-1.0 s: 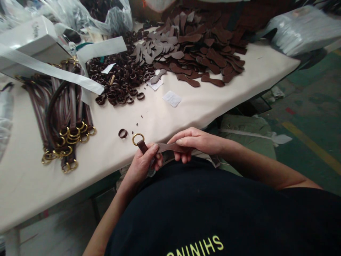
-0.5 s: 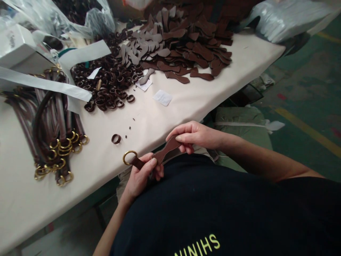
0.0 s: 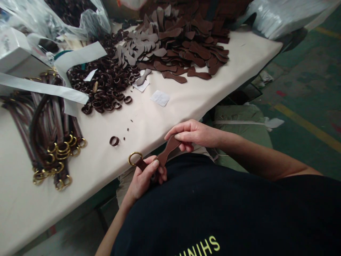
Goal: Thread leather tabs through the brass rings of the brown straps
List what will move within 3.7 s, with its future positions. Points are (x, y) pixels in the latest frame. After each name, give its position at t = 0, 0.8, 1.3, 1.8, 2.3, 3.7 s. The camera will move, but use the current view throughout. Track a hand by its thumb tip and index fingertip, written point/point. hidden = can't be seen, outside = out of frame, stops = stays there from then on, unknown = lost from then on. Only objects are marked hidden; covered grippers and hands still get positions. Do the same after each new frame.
brown leather tab: (167, 151) (172, 150) (172, 151) (172, 152) (173, 151) (166, 159)
right hand: (174, 140)/(164, 141) (180, 135)/(179, 141) (179, 140)/(179, 143) (178, 142)/(179, 144) (174, 144)/(173, 141) (168, 161)/(164, 157)

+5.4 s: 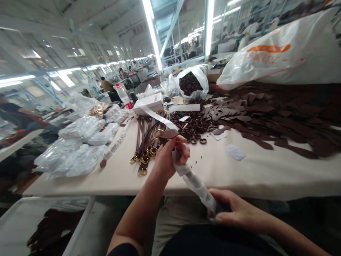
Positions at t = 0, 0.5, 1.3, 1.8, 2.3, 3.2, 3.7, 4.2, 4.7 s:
brown ringed strap in white sleeve: (192, 181) (180, 162) (103, 141) stops
brown leather tab: (169, 134) (121, 159) (84, 157) stops
white protective sleeve: (184, 107) (184, 107) (184, 107) (186, 106) (190, 123) (179, 154) (180, 132) (136, 135) (54, 153)
left hand: (177, 135)/(184, 143) (128, 146)/(137, 153) (127, 128)/(128, 126) (174, 108)/(172, 108) (185, 125)/(190, 126) (173, 138)/(174, 137) (172, 141)/(175, 145) (118, 136)/(121, 140) (74, 152)/(67, 154)
right hand: (216, 219)/(203, 205) (207, 144)/(206, 147) (198, 148)/(193, 147) (200, 145)/(194, 145) (208, 126)/(198, 133) (178, 138)/(180, 144) (175, 136)/(179, 140) (159, 137)/(160, 140) (145, 138)/(146, 140)

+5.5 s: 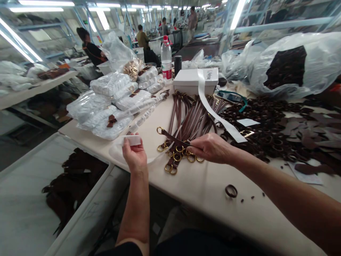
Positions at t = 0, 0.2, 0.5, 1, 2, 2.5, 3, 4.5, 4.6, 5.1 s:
white protective sleeve: (117, 151) (124, 151) (155, 171) (130, 153) (105, 174) (130, 190) (150, 203) (228, 244) outside outside
brown strap with brass rings: (192, 146) (190, 152) (184, 157) (185, 155) (199, 168) (264, 235) (213, 229) outside outside outside
left hand: (126, 139)/(129, 136) (132, 139)/(134, 136) (135, 138)/(137, 135) (137, 141)/(139, 138) (126, 164)/(125, 175) (144, 186)/(141, 197) (158, 201)/(165, 191) (246, 217)/(242, 192) (252, 224)/(244, 203) (244, 238)/(236, 233)
right hand: (186, 148)/(199, 153) (186, 153)/(197, 158) (183, 159)/(196, 164) (184, 158)/(195, 163) (224, 192)/(207, 166) unknown

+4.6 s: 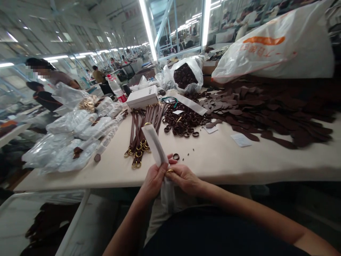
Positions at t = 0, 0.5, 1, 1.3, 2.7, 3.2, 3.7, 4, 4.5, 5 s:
white protective sleeve: (166, 188) (182, 203) (178, 191) (170, 184) (188, 195) (177, 188) (167, 182) (180, 183) (176, 187) (178, 190)
brown strap with brass rings: (166, 192) (181, 203) (174, 185) (168, 181) (191, 177) (176, 172) (165, 168) (178, 168) (174, 171) (177, 174)
brown leather tab: (213, 124) (213, 124) (213, 124) (213, 124) (213, 124) (213, 125) (216, 121) (196, 155) (189, 161) (190, 168)
left hand: (165, 160)/(170, 156) (175, 174)/(180, 179) (162, 160)/(165, 145) (167, 151)/(171, 155) (191, 163)/(202, 172) unknown
right hand: (164, 178)/(166, 187) (174, 157)/(169, 165) (168, 179)/(168, 180) (171, 194)/(172, 192) (201, 153)/(189, 158) (214, 124)/(209, 123) (210, 121)/(214, 121) (193, 153)/(193, 155) (193, 161)/(191, 150) (188, 167)/(186, 165)

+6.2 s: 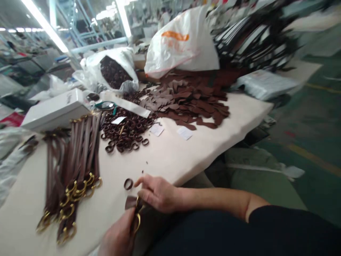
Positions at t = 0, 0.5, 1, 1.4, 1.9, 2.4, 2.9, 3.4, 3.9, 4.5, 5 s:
brown strap with brass rings: (134, 226) (133, 222) (131, 218) (130, 214) (132, 223) (123, 217) (126, 215) (126, 220) (127, 221) (137, 224) (137, 222)
brown leather tab: (132, 202) (135, 209) (140, 218) (145, 226) (141, 227) (138, 229) (139, 229) (138, 233) (138, 232) hidden hidden
brown leather tab: (185, 124) (188, 123) (177, 135) (153, 179) (149, 184) (144, 189) (146, 191) (147, 193) (147, 194) (154, 193) (154, 193)
right hand: (137, 196)/(134, 191) (184, 126)/(187, 127) (180, 132)/(178, 132) (155, 171)/(149, 166) (151, 176)/(146, 173) (148, 176)/(156, 185) (147, 199)/(142, 189) (147, 201)/(143, 191) (146, 202)/(142, 193) (147, 171)/(137, 168) (148, 180)/(138, 180)

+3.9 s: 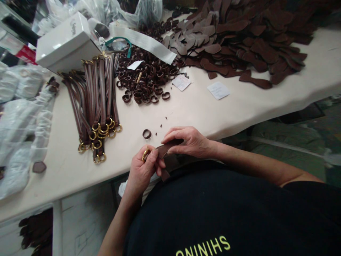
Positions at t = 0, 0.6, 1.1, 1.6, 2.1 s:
white protective sleeve: (123, 188) (130, 189) (131, 188) (130, 190) (127, 189)
brown strap with brass rings: (148, 164) (156, 168) (156, 166) (158, 165) (154, 162)
brown leather tab: (167, 146) (176, 147) (176, 147) (175, 155) (172, 149)
left hand: (157, 148)/(157, 156) (170, 157)/(166, 165) (170, 156)/(167, 163) (170, 156)/(168, 162) (167, 155)/(161, 136)
right hand: (166, 153)/(162, 145) (169, 126)/(157, 121) (168, 134)/(158, 133) (175, 161)/(170, 156) (166, 152)/(168, 153)

